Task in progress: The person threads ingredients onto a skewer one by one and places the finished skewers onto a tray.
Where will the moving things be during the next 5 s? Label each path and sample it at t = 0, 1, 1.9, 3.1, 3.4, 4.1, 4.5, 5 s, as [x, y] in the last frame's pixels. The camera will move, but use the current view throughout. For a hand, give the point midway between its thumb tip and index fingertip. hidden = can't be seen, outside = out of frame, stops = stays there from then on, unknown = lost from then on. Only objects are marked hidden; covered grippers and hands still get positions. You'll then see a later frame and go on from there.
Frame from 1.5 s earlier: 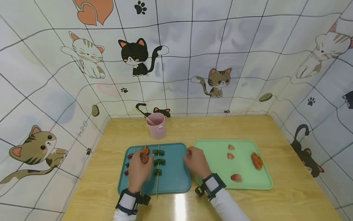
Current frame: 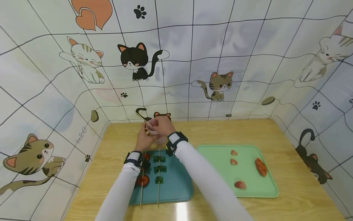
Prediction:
short wooden skewer: hidden hidden [178, 109] [192, 161] [192, 168] [188, 170] [184, 170] [181, 171]
left hand: [157, 129] [157, 129] [152, 130] [188, 170] [193, 180] [190, 180] [184, 180] [181, 181]
right hand: [155, 125] [153, 123] [179, 110] [197, 157] [196, 164] [200, 163] [221, 154] [234, 158]

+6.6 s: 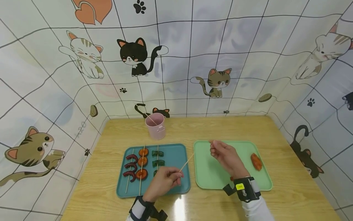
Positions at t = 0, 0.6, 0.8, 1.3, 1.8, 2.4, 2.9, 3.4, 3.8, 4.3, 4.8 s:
short wooden skewer: [184, 166] [188, 165] [189, 165] [187, 165] [186, 166] [186, 162] [186, 161] [184, 160] [182, 159] [179, 159] [179, 159]
small pink onion piece: [212, 145] [199, 149] [198, 149] [195, 152] [194, 154] [183, 165] [182, 165] [179, 164] [178, 164] stops
left hand: [185, 175] [189, 175] [189, 175] [188, 175] [186, 176] [186, 173] [185, 172] [183, 171] [182, 171] [179, 171] [179, 171]
right hand: [214, 142] [203, 148] [201, 149] [198, 152] [196, 156] [187, 167] [184, 167] [194, 156] [211, 147] [228, 143] [232, 147]

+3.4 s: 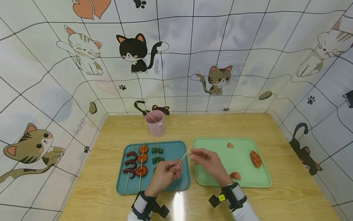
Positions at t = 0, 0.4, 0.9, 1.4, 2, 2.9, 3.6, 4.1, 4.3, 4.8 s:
small pink onion piece: [230, 145] [230, 146] [230, 146] [229, 146] [230, 145] [218, 134] [199, 142] [193, 146] [191, 148] [191, 150]
right hand: [194, 154] [211, 144] [228, 140] [232, 145] [232, 145] [220, 133] [202, 143] [195, 148] [194, 149] [192, 152]

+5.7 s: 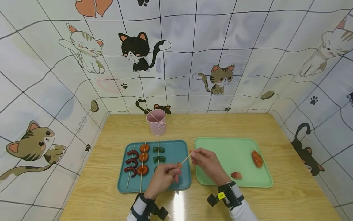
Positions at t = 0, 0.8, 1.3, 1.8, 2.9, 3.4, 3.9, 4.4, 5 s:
short wooden skewer: [184, 161] [183, 162] [183, 160] [183, 159] [176, 156] [176, 155] [178, 155] [183, 158] [188, 159]
small pink onion piece: [179, 165] [179, 166] [179, 165] [179, 164] [173, 161] [173, 160] [175, 160] [179, 163] [184, 163]
small pink onion piece: [191, 152] [189, 155] [185, 157] [185, 157] [178, 153] [178, 152] [180, 152] [185, 154] [190, 156]
large reddish onion piece: [237, 176] [237, 176] [237, 176] [237, 176] [237, 176] [234, 174] [224, 158] [209, 144] [198, 144]
left hand: [182, 172] [182, 172] [183, 172] [181, 170] [176, 167] [176, 166] [178, 167] [183, 169] [188, 171]
right hand: [193, 155] [190, 157] [186, 160] [189, 156] [239, 177] [236, 175] [227, 160] [211, 147] [203, 147]

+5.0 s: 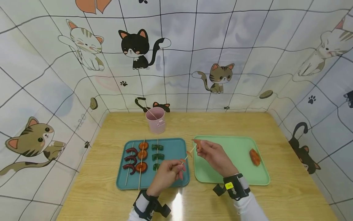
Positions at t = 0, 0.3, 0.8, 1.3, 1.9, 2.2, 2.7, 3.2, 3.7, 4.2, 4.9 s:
short wooden skewer: [186, 157] [186, 157] [184, 157] [182, 157] [177, 153] [169, 153] [168, 156] [171, 157] [171, 158] [171, 162] [171, 162]
small pink onion piece: [183, 161] [182, 161] [181, 161] [179, 161] [174, 159] [168, 158] [168, 160] [171, 161] stops
small pink onion piece: [189, 153] [188, 153] [187, 154] [184, 154] [178, 151] [170, 150] [168, 152] [171, 154] stops
large reddish onion piece: [197, 142] [194, 143] [190, 144] [187, 145] [181, 144] [170, 143] [168, 146] [171, 147] [173, 148] stops
left hand: [186, 168] [186, 168] [184, 168] [182, 168] [176, 162] [172, 161] [170, 165] [174, 166] [174, 164] [160, 141] [155, 118]
right hand: [201, 145] [197, 148] [192, 147] [189, 147] [188, 143] [189, 150] [189, 156] [191, 160] [189, 160] [185, 146] [167, 115]

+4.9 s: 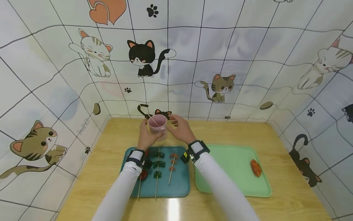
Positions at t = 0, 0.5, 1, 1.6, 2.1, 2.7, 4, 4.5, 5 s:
long wooden skewer: [155, 122] [155, 122] [152, 120] [154, 117] [168, 106] [191, 108] [198, 160] [190, 161] [185, 160]
left hand: [157, 125] [160, 124] [159, 125] [160, 125] [159, 124] [170, 124] [188, 179] [178, 180] [173, 179]
right hand: [170, 121] [158, 118] [155, 121] [155, 119] [165, 106] [189, 113] [202, 162] [228, 151] [262, 161]

